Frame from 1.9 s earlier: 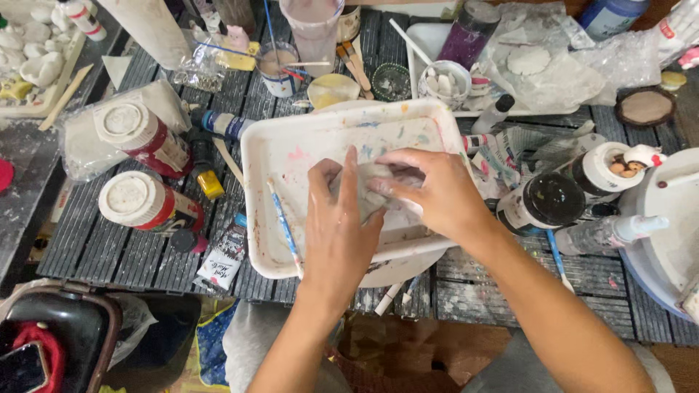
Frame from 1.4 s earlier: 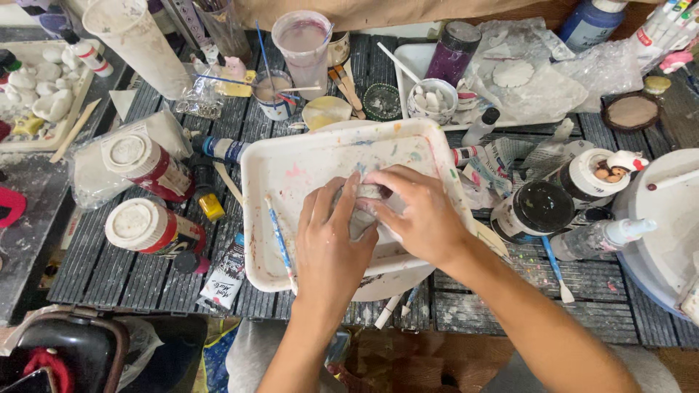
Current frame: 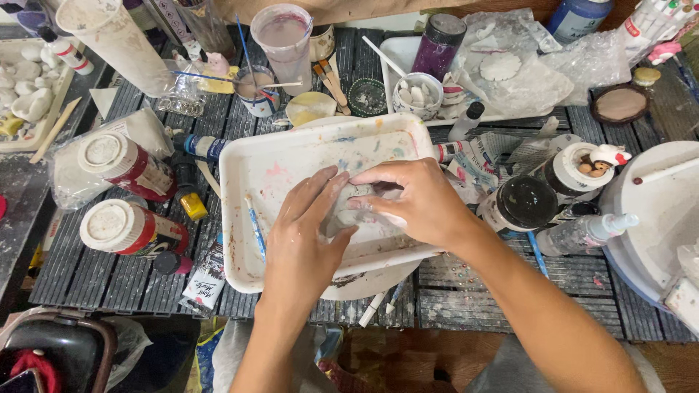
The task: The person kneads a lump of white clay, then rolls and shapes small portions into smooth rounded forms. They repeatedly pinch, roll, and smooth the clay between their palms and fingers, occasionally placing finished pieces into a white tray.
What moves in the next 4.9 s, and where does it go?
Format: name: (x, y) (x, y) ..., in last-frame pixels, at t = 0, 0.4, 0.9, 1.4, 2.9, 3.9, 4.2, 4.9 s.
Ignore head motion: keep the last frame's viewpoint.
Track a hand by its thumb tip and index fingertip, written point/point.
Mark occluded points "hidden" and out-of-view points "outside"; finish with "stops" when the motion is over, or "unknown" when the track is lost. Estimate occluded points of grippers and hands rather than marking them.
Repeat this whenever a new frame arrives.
large lump of white clay: (352, 207) (352, 207) (344, 205) (344, 208) (345, 209) (352, 207) (348, 211) (358, 224)
small piece of white clay: hidden hidden hidden hidden hidden (369, 177) (393, 166) (423, 215)
left hand: (351, 233)/(344, 177) (354, 235)/(347, 179) (350, 234)/(336, 173) (356, 236)/(340, 171) (352, 234)/(350, 176) (369, 228)/(349, 171) (364, 227)/(344, 173) (389, 233)/(390, 196)
right hand: (362, 205)/(355, 182) (366, 206)/(358, 183) (371, 204)/(351, 180) (373, 201)/(362, 181) (367, 202)/(359, 178) (375, 185)/(367, 168) (394, 178)/(388, 154) (426, 234)/(417, 202)

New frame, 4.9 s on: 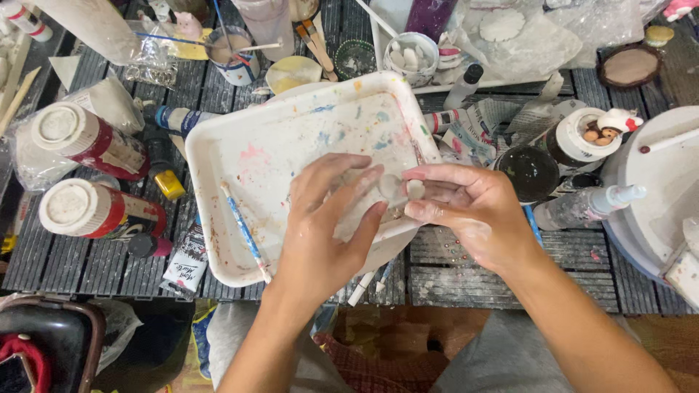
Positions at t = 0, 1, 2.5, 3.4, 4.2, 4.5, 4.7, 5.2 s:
large lump of white clay: (344, 202) (318, 185) stops
small piece of white clay: (415, 190) (422, 238) (420, 273) (413, 285) (422, 274) (428, 269) (412, 266) (440, 264)
left hand: (378, 210)/(378, 171) (412, 256)/(415, 225) (409, 283)/(407, 261) (417, 289)/(422, 262) (417, 288)/(424, 248) (416, 277)/(430, 257) (420, 275)/(421, 249) (444, 290)/(458, 263)
right hand: (418, 211)/(410, 177) (433, 247)/(417, 197) (432, 277)/(415, 259) (429, 290)/(410, 270) (421, 291)/(403, 264) (423, 288)/(410, 261) (439, 297)/(416, 234) (433, 276)/(438, 233)

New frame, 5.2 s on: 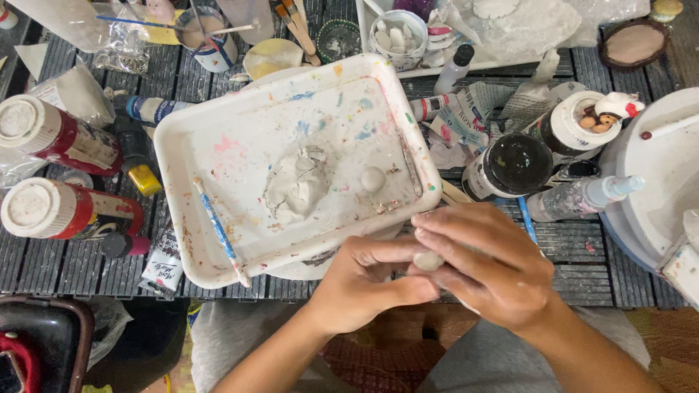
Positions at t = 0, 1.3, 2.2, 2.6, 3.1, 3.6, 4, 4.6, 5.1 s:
small piece of white clay: (427, 261) (417, 265) (429, 258) (426, 269) (408, 241) (319, 185) (364, 217) (402, 253) (412, 261)
left hand: (430, 288)/(446, 259) (406, 268)/(419, 254) (411, 248)/(429, 249) (410, 266)/(421, 268) (397, 248)/(417, 239) (303, 193)/(335, 155) (354, 219)/(378, 192) (391, 252)/(418, 249) (395, 256)/(415, 248)
right hand: (420, 272)/(424, 229) (427, 283)/(416, 241) (415, 286)/(432, 227) (416, 277)/(426, 245) (415, 292)/(420, 222) (298, 18)/(287, 6) (360, 236)/(340, 199) (408, 263)/(410, 237) (403, 280)/(394, 224)

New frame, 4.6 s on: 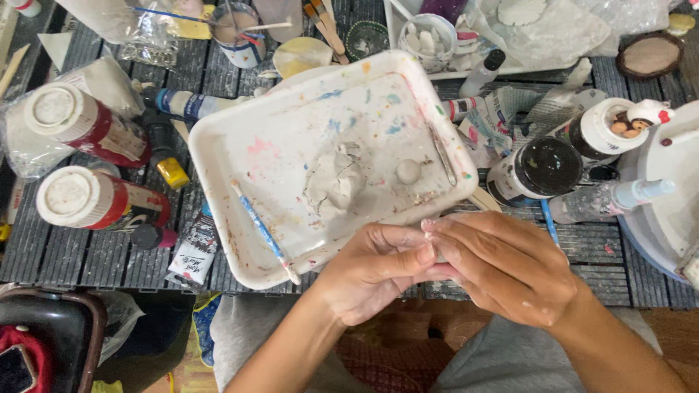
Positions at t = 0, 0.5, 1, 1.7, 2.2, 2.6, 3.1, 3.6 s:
small piece of white clay: (434, 250) (443, 258) (440, 250) (446, 259) (445, 269) (442, 264) (435, 243) (442, 262)
left hand: (422, 249)/(447, 247) (425, 254)/(443, 246) (431, 255)/(457, 250) (447, 274)/(448, 258) (431, 263)/(447, 255) (434, 262)/(443, 261) (430, 257)/(439, 244) (431, 267)/(442, 257)
right hand: (439, 261)/(444, 234) (433, 277)/(430, 221) (445, 258)/(449, 230) (437, 265)/(444, 235) (440, 285)/(444, 242) (437, 269)/(450, 237) (433, 261)/(444, 227) (448, 272)/(448, 248)

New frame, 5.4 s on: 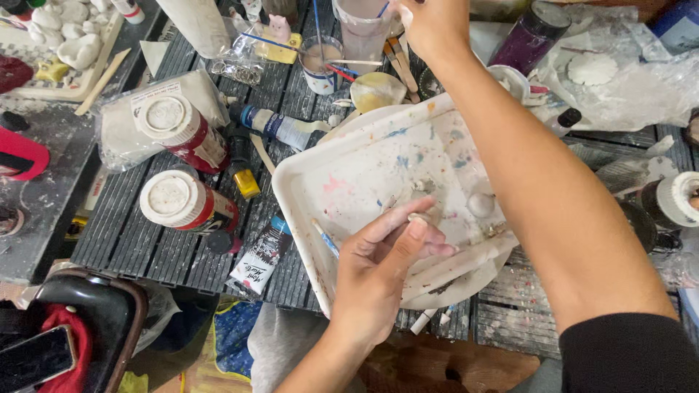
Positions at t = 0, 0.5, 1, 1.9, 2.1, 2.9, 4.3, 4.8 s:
small piece of white clay: (417, 219) (405, 202) (401, 201) (418, 214) (418, 215) (488, 276) (484, 272) (501, 309)
dark blue paintbrush: hidden hidden (486, 0) (495, 20) hidden hidden hidden hidden
left hand: (420, 227)/(433, 201) (403, 218)/(402, 188) (403, 218)/(397, 182) (407, 231)/(412, 198) (408, 226)/(419, 199) (472, 281)/(481, 236) (483, 289)/(494, 278) (499, 317)/(514, 310)

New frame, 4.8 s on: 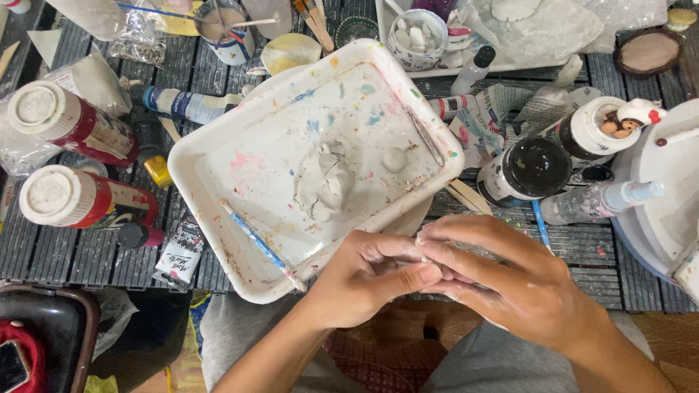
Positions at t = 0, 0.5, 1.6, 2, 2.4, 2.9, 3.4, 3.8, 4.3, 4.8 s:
small piece of white clay: (430, 265) (438, 285) (440, 259) (434, 268) (439, 288) (441, 301) (444, 288) (437, 286) (438, 288) (429, 257)
left hand: (428, 273)/(446, 265) (428, 281)/(446, 282) (428, 260)/(440, 255) (428, 283)/(443, 271) (432, 306)/(440, 290) (435, 312)/(439, 295) (444, 302)/(454, 271) (437, 306)/(445, 291) (435, 306)/(452, 287) (426, 266)/(446, 264)
right hand: (435, 294)/(429, 241) (433, 290)/(439, 255) (423, 277)/(435, 233) (434, 286)/(438, 243) (442, 308)/(433, 264) (448, 315)/(449, 292) (437, 296)/(448, 269) (436, 312)/(440, 283) (441, 293)/(452, 274) (424, 295)/(436, 238)

